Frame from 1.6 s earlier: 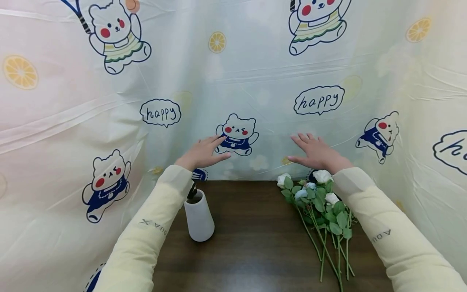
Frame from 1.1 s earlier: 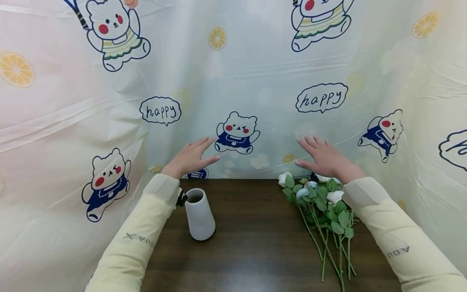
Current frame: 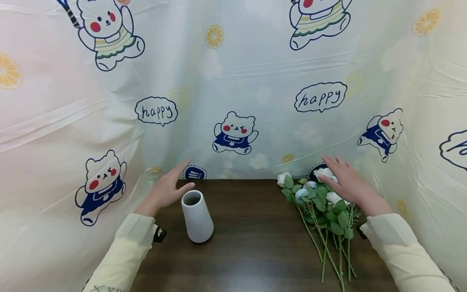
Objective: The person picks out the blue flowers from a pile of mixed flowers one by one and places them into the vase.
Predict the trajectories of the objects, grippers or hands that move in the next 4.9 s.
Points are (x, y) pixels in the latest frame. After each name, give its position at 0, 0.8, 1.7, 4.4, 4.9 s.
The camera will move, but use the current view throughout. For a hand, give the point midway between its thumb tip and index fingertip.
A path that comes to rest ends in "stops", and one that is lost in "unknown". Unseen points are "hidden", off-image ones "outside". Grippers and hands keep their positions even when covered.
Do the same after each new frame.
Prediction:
left hand: (185, 173) (178, 194) (183, 211) stops
right hand: (315, 167) (328, 187) (333, 214) (339, 257) unknown

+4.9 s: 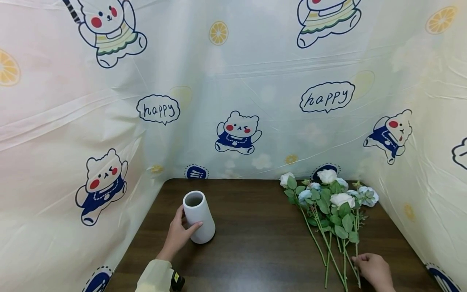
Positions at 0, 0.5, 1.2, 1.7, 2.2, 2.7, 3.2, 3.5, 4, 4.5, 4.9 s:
blue flower sprig with bud: hidden hidden (363, 201) (363, 191) (362, 185) (361, 174) (360, 161) (356, 153) (344, 143) (326, 133) (313, 125)

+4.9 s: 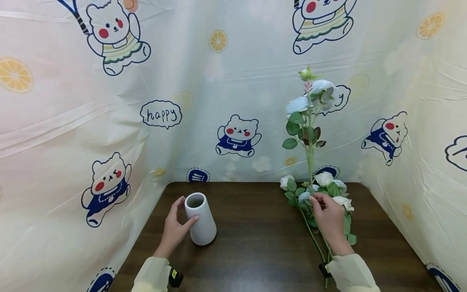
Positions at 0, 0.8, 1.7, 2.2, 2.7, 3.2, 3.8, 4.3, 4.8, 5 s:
blue flower sprig with bud: (309, 127) (292, 123) (255, 132) (246, 136) (242, 139) (239, 141) (235, 141) (221, 135) (195, 128) (187, 126)
left hand: (184, 206) (212, 186) (242, 183) (247, 183) (244, 184) (240, 186) (235, 186) (225, 179) (206, 171) (198, 168)
right hand: (305, 197) (287, 194) (258, 201) (249, 206) (245, 208) (241, 210) (233, 211) (230, 209) (220, 210) (213, 210)

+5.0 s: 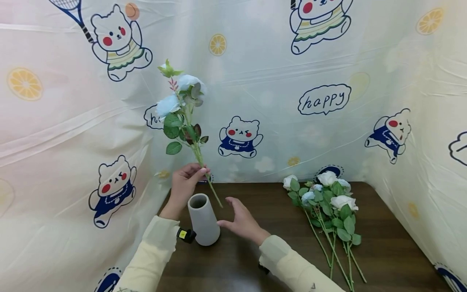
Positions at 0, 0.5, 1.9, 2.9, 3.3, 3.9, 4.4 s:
blue flower sprig with bud: (188, 128) (174, 125) (159, 133) (173, 152) (174, 156) (180, 159) (180, 159)
left hand: (199, 169) (186, 165) (174, 170) (181, 185) (184, 188) (186, 190) (187, 190)
right hand: (215, 211) (202, 211) (195, 208) stops

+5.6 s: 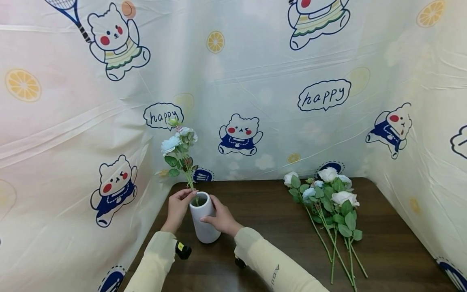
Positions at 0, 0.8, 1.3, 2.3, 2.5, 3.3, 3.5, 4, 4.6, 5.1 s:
left hand: (189, 190) (190, 199) (192, 203) stops
right hand: (197, 206) (197, 206) (197, 206) (200, 206) (202, 205) (233, 188) (249, 184) (286, 188) (318, 204) (327, 223)

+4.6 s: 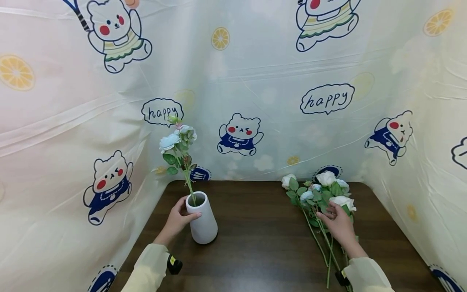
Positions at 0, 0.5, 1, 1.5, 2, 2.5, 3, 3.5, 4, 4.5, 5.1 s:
white rose with leafy stem: (347, 220) (347, 220) (347, 220) (347, 220) (347, 220) (347, 220) (347, 220) (344, 227) (347, 224) (364, 220) (379, 228)
right hand: (317, 207) (325, 227) (325, 241) (324, 245) (327, 248) (328, 246) (344, 249) (345, 250) (348, 248) (364, 242) (381, 251)

